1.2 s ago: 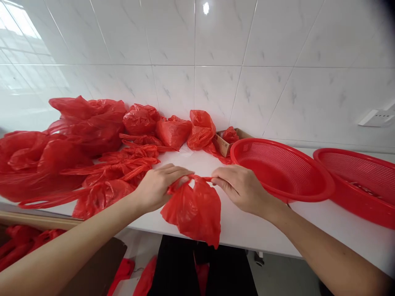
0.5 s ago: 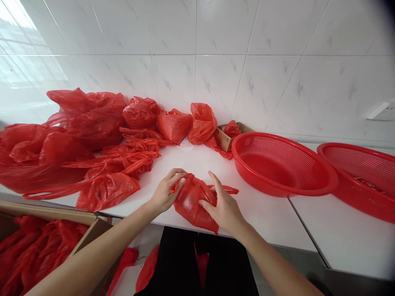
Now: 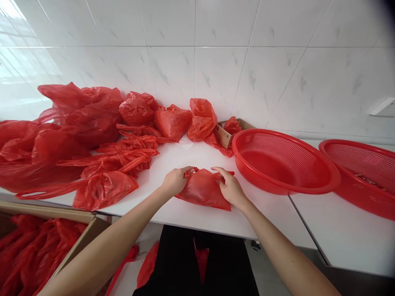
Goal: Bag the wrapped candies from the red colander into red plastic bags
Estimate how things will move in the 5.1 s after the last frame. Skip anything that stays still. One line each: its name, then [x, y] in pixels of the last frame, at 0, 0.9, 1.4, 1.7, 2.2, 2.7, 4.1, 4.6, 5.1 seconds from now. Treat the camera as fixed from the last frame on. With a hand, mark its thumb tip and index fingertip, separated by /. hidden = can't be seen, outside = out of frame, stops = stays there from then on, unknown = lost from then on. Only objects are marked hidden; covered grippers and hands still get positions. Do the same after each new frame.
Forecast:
small knotted red plastic bag of candies: [204, 188] [204, 190] [205, 190] [203, 196] [202, 198] [192, 218] [188, 219] outside outside
left hand: [192, 171]/[195, 170] [190, 174]/[194, 175] [194, 171]/[198, 168] [203, 180]/[208, 173] [199, 179]/[203, 173] [172, 188]/[177, 190] [204, 195]/[212, 189] outside unknown
right hand: [219, 181]/[211, 170] [222, 183]/[220, 184] [217, 176]/[215, 169] [210, 184]/[210, 174] [214, 182]/[213, 174] [226, 198]/[235, 210] [215, 188]/[216, 178] [147, 213]/[151, 212] [73, 274]/[63, 274]

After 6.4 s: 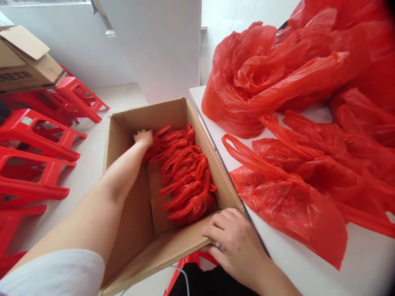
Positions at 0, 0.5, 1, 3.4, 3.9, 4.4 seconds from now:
small knotted red plastic bag of candies: [151, 146] [156, 144] [163, 142] stops
small knotted red plastic bag of candies: [290, 206] [290, 206] [290, 206] [150, 157] [158, 158] [176, 160]

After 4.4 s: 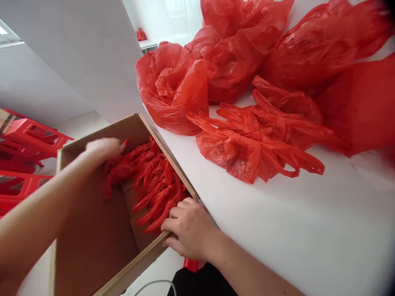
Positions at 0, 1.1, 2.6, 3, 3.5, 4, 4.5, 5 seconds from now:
small knotted red plastic bag of candies: [231, 151] [101, 189] [131, 175] hidden hidden hidden hidden hidden
small knotted red plastic bag of candies: [259, 141] [259, 141] [259, 141] [258, 148] [140, 167] [128, 184] [122, 192] [126, 191]
left hand: [137, 133]/[131, 135] [121, 176]/[118, 177] [142, 149]/[136, 149] [247, 142]/[258, 128] [145, 139]/[154, 133] unknown

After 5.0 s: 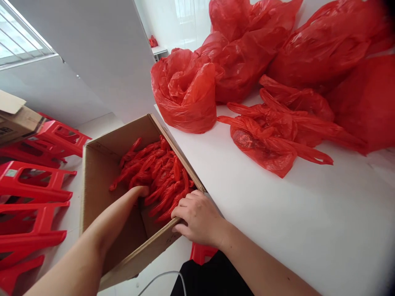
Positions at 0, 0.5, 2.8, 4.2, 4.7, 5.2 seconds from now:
small knotted red plastic bag of candies: [264, 145] [264, 145] [142, 197] hidden hidden hidden
small knotted red plastic bag of candies: [287, 125] [287, 125] [287, 125] hidden [144, 209] [148, 202]

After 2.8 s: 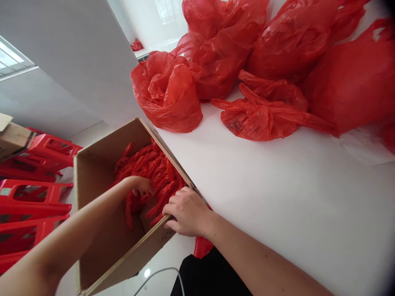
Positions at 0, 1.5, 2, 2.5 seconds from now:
small knotted red plastic bag of candies: [250, 120] hidden [140, 211] [139, 203]

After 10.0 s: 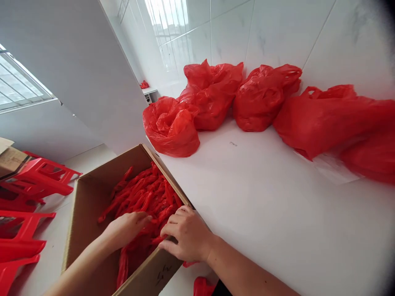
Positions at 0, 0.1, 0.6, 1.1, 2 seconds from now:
left hand: [151, 215]/[148, 221] [148, 210]/[150, 213] [257, 188]/[261, 177] [272, 194]/[276, 184] [270, 195]/[275, 187]
right hand: [158, 246]/[163, 237] [162, 231]/[165, 229] outside/[161, 252] outside/[216, 259] outside

